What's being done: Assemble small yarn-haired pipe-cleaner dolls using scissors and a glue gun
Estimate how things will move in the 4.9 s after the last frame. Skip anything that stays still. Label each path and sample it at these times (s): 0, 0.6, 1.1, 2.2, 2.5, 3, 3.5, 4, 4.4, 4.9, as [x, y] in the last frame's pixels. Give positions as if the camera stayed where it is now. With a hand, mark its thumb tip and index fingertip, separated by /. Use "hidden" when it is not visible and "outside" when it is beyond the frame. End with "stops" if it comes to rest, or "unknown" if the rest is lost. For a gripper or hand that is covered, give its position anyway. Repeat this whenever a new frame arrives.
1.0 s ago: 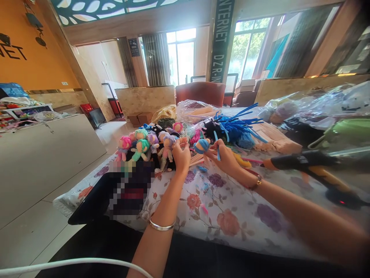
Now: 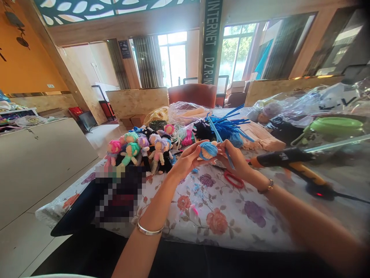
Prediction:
blue-haired pipe-cleaner doll: [209, 151] [210, 152] [206, 154] [199, 146] [197, 144] [204, 144] [205, 145] stops
light blue pipe cleaner: [221, 143] [221, 142] [217, 142] [223, 144] [216, 140] [210, 148] hidden hidden hidden hidden
left hand: [203, 146]/[209, 142] [205, 147]/[209, 144] [204, 150]/[206, 145] [192, 142]/[193, 140] [188, 139]/[191, 136] [205, 147]/[202, 138] [209, 151]/[204, 139] [211, 152]/[205, 140] stops
right hand: [216, 153]/[223, 153] [217, 155]/[224, 155] [213, 156]/[221, 155] [222, 143]/[217, 142] [219, 145]/[212, 138] [209, 149]/[215, 159] [211, 148]/[218, 161] stops

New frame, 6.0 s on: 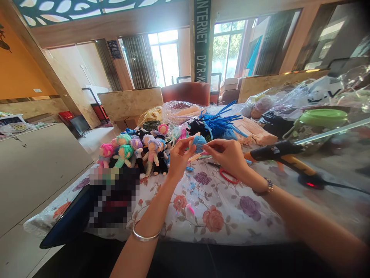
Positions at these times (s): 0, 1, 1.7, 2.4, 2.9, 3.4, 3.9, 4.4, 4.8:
left hand: [197, 146]/[195, 138] [199, 146]/[194, 147] [189, 142]/[187, 142] [188, 142]/[186, 138] [185, 141]/[185, 136] [187, 144]/[189, 137] [188, 145]/[190, 136] [188, 145]/[190, 136] [191, 146]/[191, 138]
right hand: [203, 146]/[204, 149] [203, 148]/[204, 151] [207, 145]/[208, 147] [205, 145]/[207, 148] [206, 150]/[208, 152] [208, 150]/[208, 152] [208, 151]/[209, 153] [208, 151]/[208, 152] [209, 149]/[212, 151]

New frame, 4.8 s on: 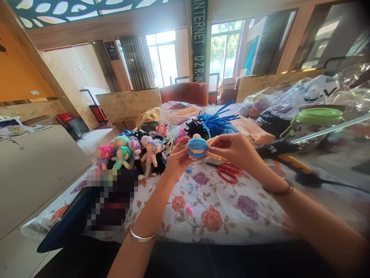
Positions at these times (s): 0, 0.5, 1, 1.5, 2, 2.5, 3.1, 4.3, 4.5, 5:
blue-haired pipe-cleaner doll: [197, 148] [189, 150] [179, 155] [168, 160] stops
light blue pipe cleaner: [206, 145] [199, 143] [200, 148] [200, 157] [198, 146] [197, 143] [196, 138] [199, 138] stops
red-handled scissors: [227, 171] [227, 171] [227, 171] [227, 171] [227, 171] [224, 173] [205, 160] [203, 163] stops
left hand: [189, 146]/[188, 139] [182, 147]/[180, 144] unknown
right hand: [205, 149]/[209, 151] [211, 148]/[210, 149] [211, 156]/[211, 158] [207, 156]/[204, 161] [212, 155]/[213, 159] [225, 171]/[227, 171] [202, 156]/[213, 164] [194, 157]/[203, 169] [194, 158]/[206, 169] [193, 159]/[208, 168]

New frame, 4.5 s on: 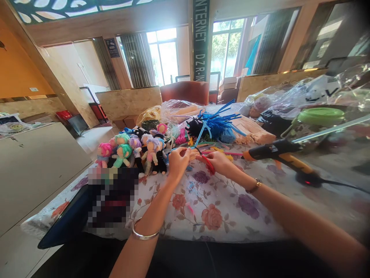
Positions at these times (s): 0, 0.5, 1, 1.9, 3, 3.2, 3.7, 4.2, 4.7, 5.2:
light blue pipe cleaner: [200, 137] [201, 137] [201, 137] [203, 138] [205, 137] [198, 148] [198, 150] [199, 155] stops
red-handled scissors: [206, 161] [206, 161] [206, 161] [209, 163] [211, 164] [213, 163] [213, 161] [212, 155] stops
left hand: [190, 149]/[191, 152] [191, 149]/[193, 153] [190, 149]/[192, 152] [192, 149]/[194, 152] [194, 150]/[195, 153] [193, 150]/[194, 153] [191, 148]/[192, 150] [197, 153]/[200, 155] stops
right hand: [195, 157]/[207, 168] [194, 157]/[208, 166] [195, 156]/[202, 167] [200, 166]/[209, 170] [203, 164]/[208, 163] [209, 164]/[209, 162] [206, 157]/[209, 163] [203, 155]/[205, 155] [201, 164]/[203, 160] [203, 161]/[206, 158]

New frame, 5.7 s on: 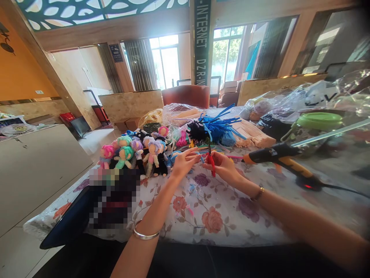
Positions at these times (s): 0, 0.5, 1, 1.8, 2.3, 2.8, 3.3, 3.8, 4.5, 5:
light blue pipe cleaner: [202, 157] [203, 155] [200, 153] [189, 147] stops
red-handled scissors: [211, 161] [210, 163] [210, 162] [209, 167] [210, 167] [211, 168] stops
left hand: [203, 155]/[199, 149] [206, 158]/[206, 155] [202, 153]/[197, 150] [191, 146]/[190, 148] [190, 146]/[190, 148] [192, 148]/[190, 150] stops
right hand: [202, 167]/[208, 162] [200, 167]/[207, 162] [201, 164]/[206, 160] [200, 163]/[204, 174] [201, 163]/[208, 173] [202, 165]/[210, 171] [204, 165]/[212, 172] [202, 165]/[213, 172] [200, 166]/[212, 173] [202, 166]/[210, 174]

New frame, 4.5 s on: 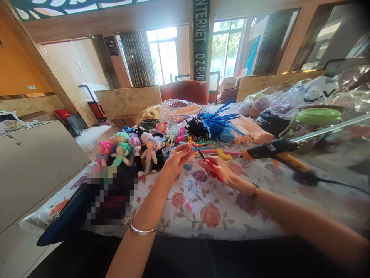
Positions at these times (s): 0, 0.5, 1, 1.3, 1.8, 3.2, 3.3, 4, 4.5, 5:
light blue pipe cleaner: [189, 144] [188, 145] [189, 145] [189, 145] [190, 145] hidden hidden [203, 142] [199, 148] [195, 146]
red-handled scissors: [210, 166] [210, 166] [210, 167] [210, 167] [212, 162] [231, 146] [230, 146] [220, 152] [215, 154] [212, 157]
left hand: [194, 146]/[190, 148] [192, 145]/[188, 147] [193, 146]/[188, 147] [194, 146]/[189, 147] [194, 145]/[192, 147] [199, 167]/[198, 158] [201, 169]/[200, 159] [202, 157]/[201, 152] [198, 147]/[200, 150] [198, 145]/[194, 146]
right hand: [199, 162]/[210, 169] [200, 162]/[208, 170] [200, 161]/[210, 169] [199, 162]/[210, 170] [202, 156]/[209, 164] [221, 140]/[228, 142] [220, 140]/[227, 143] [210, 148]/[215, 151] [205, 152]/[210, 153] [202, 153]/[204, 157]

